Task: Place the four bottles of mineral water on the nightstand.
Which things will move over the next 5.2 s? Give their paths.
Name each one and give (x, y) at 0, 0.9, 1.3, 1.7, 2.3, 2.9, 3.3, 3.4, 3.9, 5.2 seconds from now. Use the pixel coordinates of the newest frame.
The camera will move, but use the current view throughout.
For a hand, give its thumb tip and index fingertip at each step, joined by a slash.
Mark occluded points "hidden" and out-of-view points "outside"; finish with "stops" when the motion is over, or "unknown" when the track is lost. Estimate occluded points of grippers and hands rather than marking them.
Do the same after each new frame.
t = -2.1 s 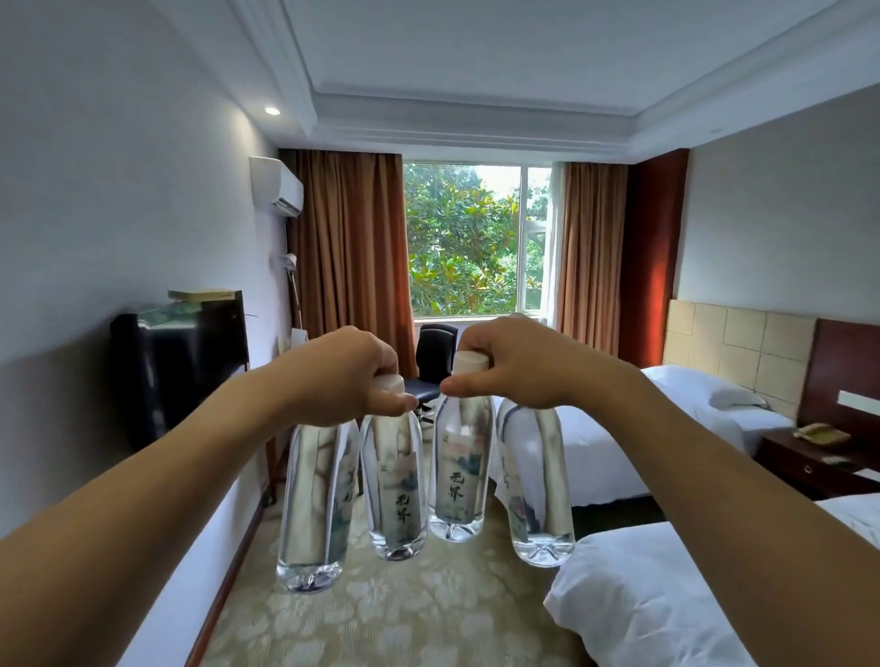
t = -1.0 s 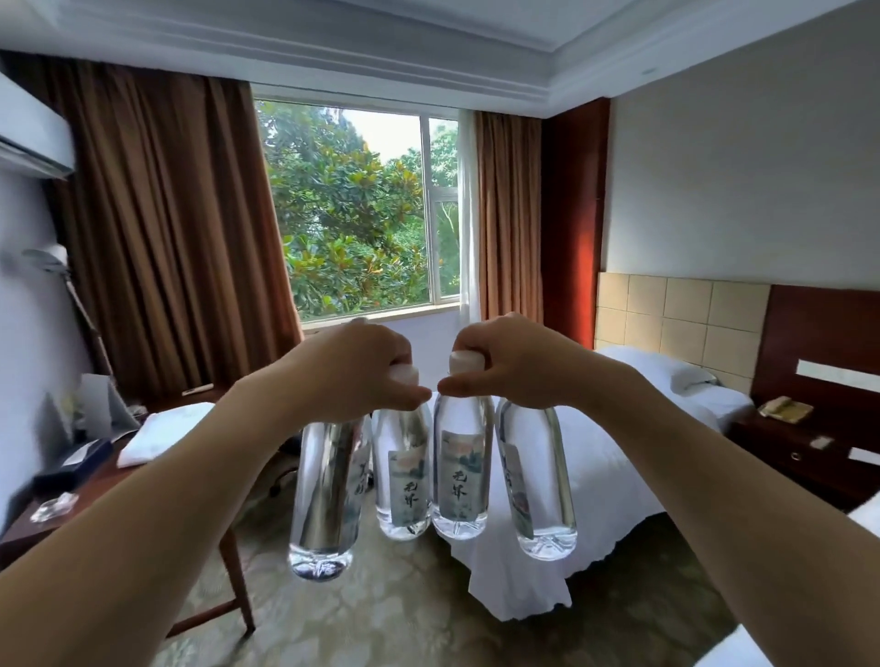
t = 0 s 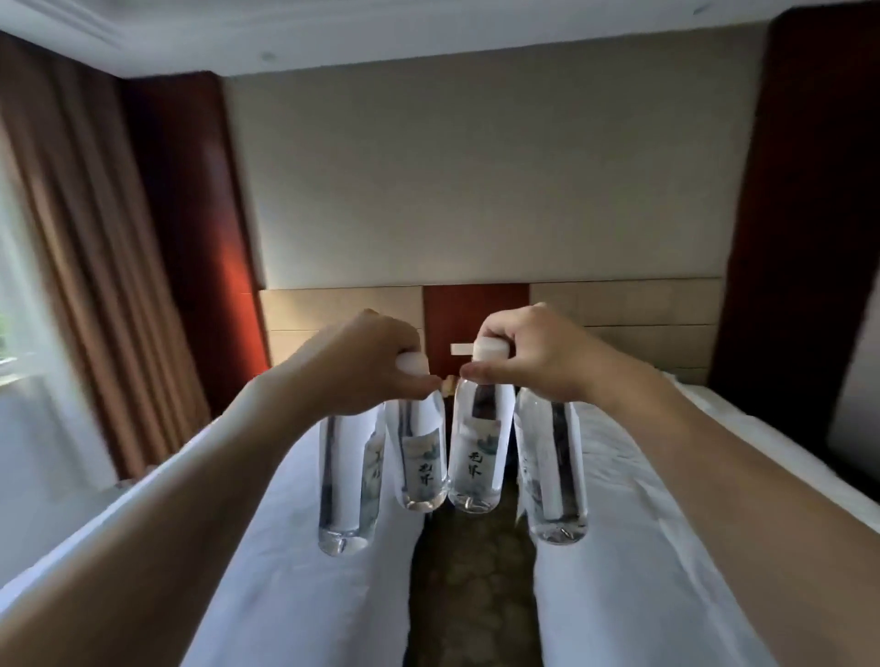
clear water bottle with white cap: (352, 470) (429, 341) (431, 314) (447, 301) (462, 296) (467, 321) (470, 345) (470, 356) (472, 383) (470, 385)
clear water bottle with white cap: (418, 440) (460, 338) (454, 312) (465, 300) (475, 296) (476, 322) (478, 345) (478, 355) (479, 378) (477, 376)
clear water bottle with white cap: (481, 433) (489, 340) (475, 312) (482, 297) (485, 292) (486, 319) (487, 342) (486, 352) (487, 378) (487, 380)
clear water bottle with white cap: (551, 458) (511, 335) (486, 306) (490, 294) (491, 287) (490, 313) (492, 338) (492, 349) (493, 377) (499, 379)
left hand: (446, 378)/(407, 373) (471, 307)/(456, 306) (461, 290)/(452, 289) (471, 281)/(465, 281) (480, 282)/(474, 283) (480, 313)/(475, 312) (483, 336)/(477, 336) (482, 346)/(477, 345) (483, 369)/(477, 369) (477, 396)/(466, 383)
right hand: (453, 371)/(483, 364) (474, 304)/(489, 303) (465, 290)/(475, 288) (475, 279)/(482, 278) (479, 281)/(484, 280) (482, 312)/(486, 311) (483, 336)/(487, 335) (482, 345)/(486, 344) (483, 370)/(486, 368) (498, 387)/(499, 380)

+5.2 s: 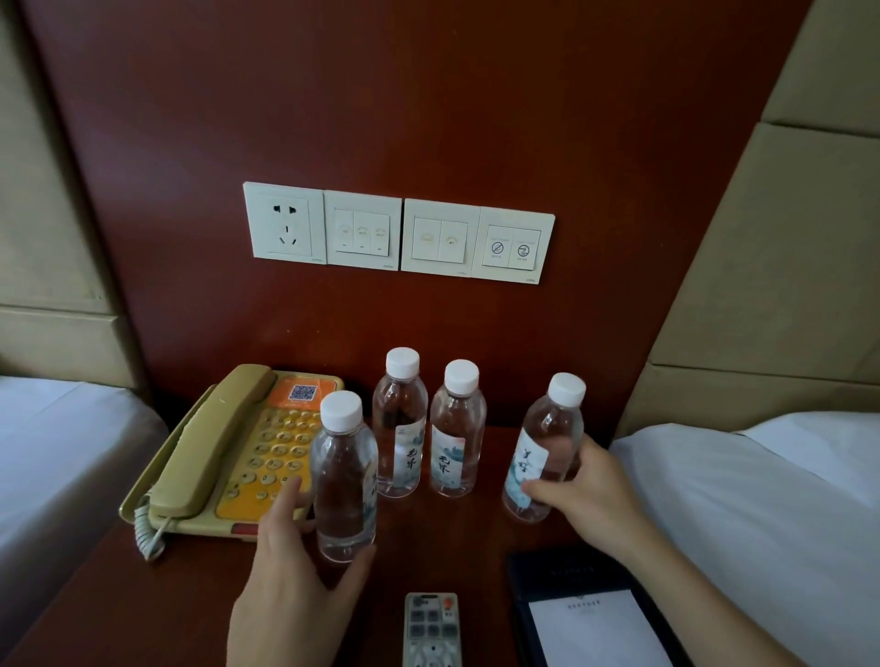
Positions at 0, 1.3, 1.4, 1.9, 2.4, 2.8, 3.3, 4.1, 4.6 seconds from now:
clear water bottle with white cap: (400, 426) (400, 426) (400, 426) (400, 426) (400, 426) (400, 426) (400, 426) (446, 401) (450, 396)
clear water bottle with white cap: (457, 432) (454, 423) (459, 425) (493, 406) (497, 398) stops
clear water bottle with white cap: (545, 451) (553, 405) stops
left hand: (380, 566)/(306, 475) (361, 554)/(326, 504) (359, 553)/(325, 507) (355, 548)/(320, 507) (356, 549)/(322, 502) (362, 546)/(323, 493) stops
right hand: (523, 492)/(532, 443) (433, 429)/(465, 366) (430, 424)/(454, 356) (467, 396)/(493, 343) (471, 361)/(511, 326) (499, 373)/(499, 349) (413, 350)/(396, 301) (434, 363)/(440, 346) (439, 356)/(446, 340)

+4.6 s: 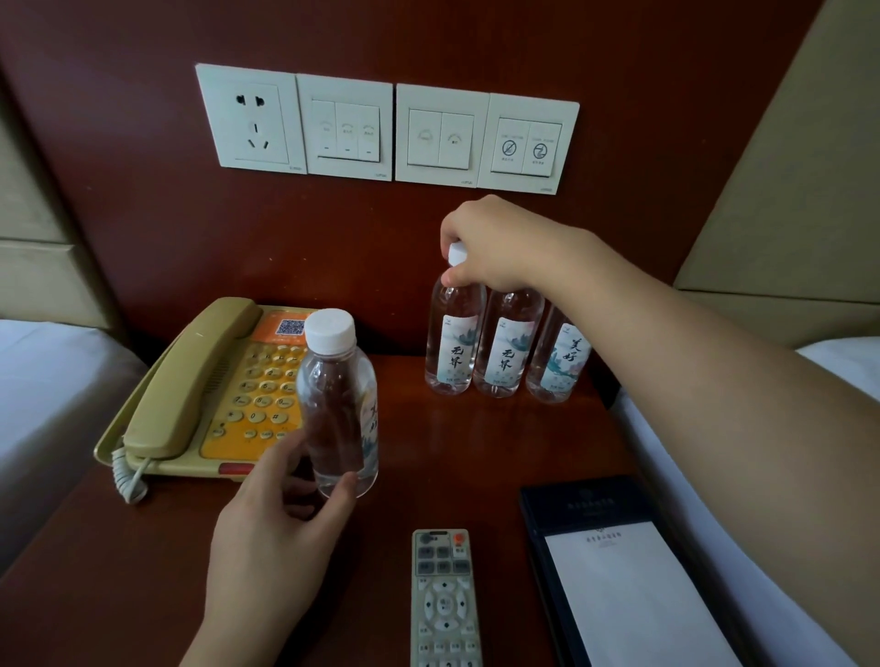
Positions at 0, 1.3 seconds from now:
clear water bottle with white cap: (338, 407) (405, 319)
left hand: (356, 483)/(323, 428) (414, 353)/(417, 312)
right hand: (443, 278)/(450, 261) (580, 415)/(587, 380)

